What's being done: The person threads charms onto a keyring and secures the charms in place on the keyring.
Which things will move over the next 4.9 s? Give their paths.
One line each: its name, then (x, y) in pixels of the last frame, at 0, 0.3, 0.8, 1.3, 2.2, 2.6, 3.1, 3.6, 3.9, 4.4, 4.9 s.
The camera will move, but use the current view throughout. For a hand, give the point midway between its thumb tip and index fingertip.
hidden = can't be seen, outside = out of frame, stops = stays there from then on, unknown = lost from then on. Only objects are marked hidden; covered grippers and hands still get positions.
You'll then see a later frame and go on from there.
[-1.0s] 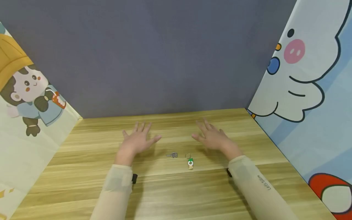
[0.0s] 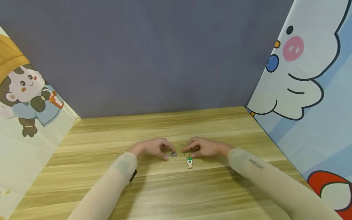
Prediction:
small metal key with ring: (173, 155) (173, 155) (173, 154) (174, 154) (172, 151) (172, 146) (168, 136) (170, 137) (169, 137) (173, 138) (176, 139)
green and white figure keychain: (190, 161) (190, 161) (190, 161) (190, 161) (190, 161) (190, 160) (195, 134) (193, 134) (191, 137) (191, 139) (188, 142)
left hand: (173, 157) (174, 156) (174, 155) (173, 155) (171, 152) (170, 147) (168, 136) (170, 134) (170, 134) (172, 136) (175, 136)
right hand: (188, 155) (187, 156) (187, 156) (189, 155) (189, 153) (190, 153) (195, 135) (187, 131) (186, 130) (184, 134) (180, 137)

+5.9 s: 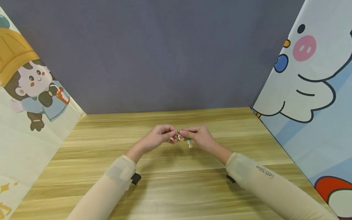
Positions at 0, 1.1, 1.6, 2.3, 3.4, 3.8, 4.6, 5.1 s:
green and white figure keychain: (189, 141) (188, 142) (191, 139) (192, 140) (193, 139) (192, 138) (189, 134) (187, 134)

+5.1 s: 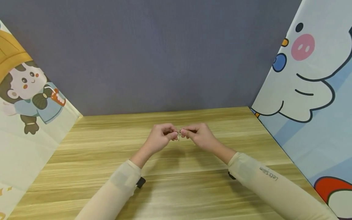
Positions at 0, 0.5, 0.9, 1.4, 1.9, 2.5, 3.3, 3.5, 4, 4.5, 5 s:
small metal key with ring: (178, 136) (179, 132) (180, 130) (182, 131) (182, 133) (181, 131) (181, 127) (181, 127) (181, 128) (182, 132) (182, 133)
left hand: (179, 135) (179, 132) (179, 130) (183, 132) (183, 132) (182, 130) (181, 126) (181, 126) (181, 128) (182, 130) (183, 131)
right hand: (182, 132) (182, 129) (183, 126) (184, 128) (184, 130) (184, 127) (184, 123) (184, 122) (184, 126) (185, 129) (185, 129)

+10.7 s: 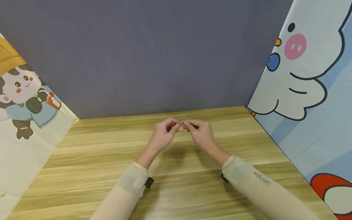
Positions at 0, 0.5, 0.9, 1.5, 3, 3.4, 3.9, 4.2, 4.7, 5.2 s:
small metal key with ring: (182, 128) (180, 131) (180, 132) (178, 130) (181, 131) (179, 132) (180, 138) (178, 136) (179, 135) (178, 138)
green and white figure keychain: (185, 127) (184, 128) (183, 129) (182, 127) (183, 128) (183, 128) (184, 134) (183, 134) (187, 137) (194, 135)
left hand: (181, 126) (181, 129) (181, 130) (179, 127) (180, 128) (181, 130) (180, 134) (177, 133) (181, 137) (183, 140)
right hand: (185, 123) (183, 127) (182, 128) (182, 124) (183, 127) (184, 127) (185, 131) (184, 131) (186, 132) (184, 134)

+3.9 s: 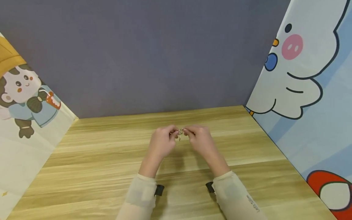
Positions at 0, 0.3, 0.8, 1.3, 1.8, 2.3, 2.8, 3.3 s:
small metal key with ring: (179, 136) (178, 134) (179, 134) (178, 137) (171, 136) (171, 139) (168, 143) (164, 143)
green and white figure keychain: (184, 133) (183, 132) (187, 136) (193, 134) (193, 135) (194, 133) (191, 135) (185, 141)
left hand: (180, 133) (177, 132) (180, 135) (182, 139) (176, 135) (176, 142) (170, 146) (164, 147)
right hand: (184, 130) (184, 129) (185, 131) (184, 132) (189, 136) (192, 134) (189, 138) (185, 144)

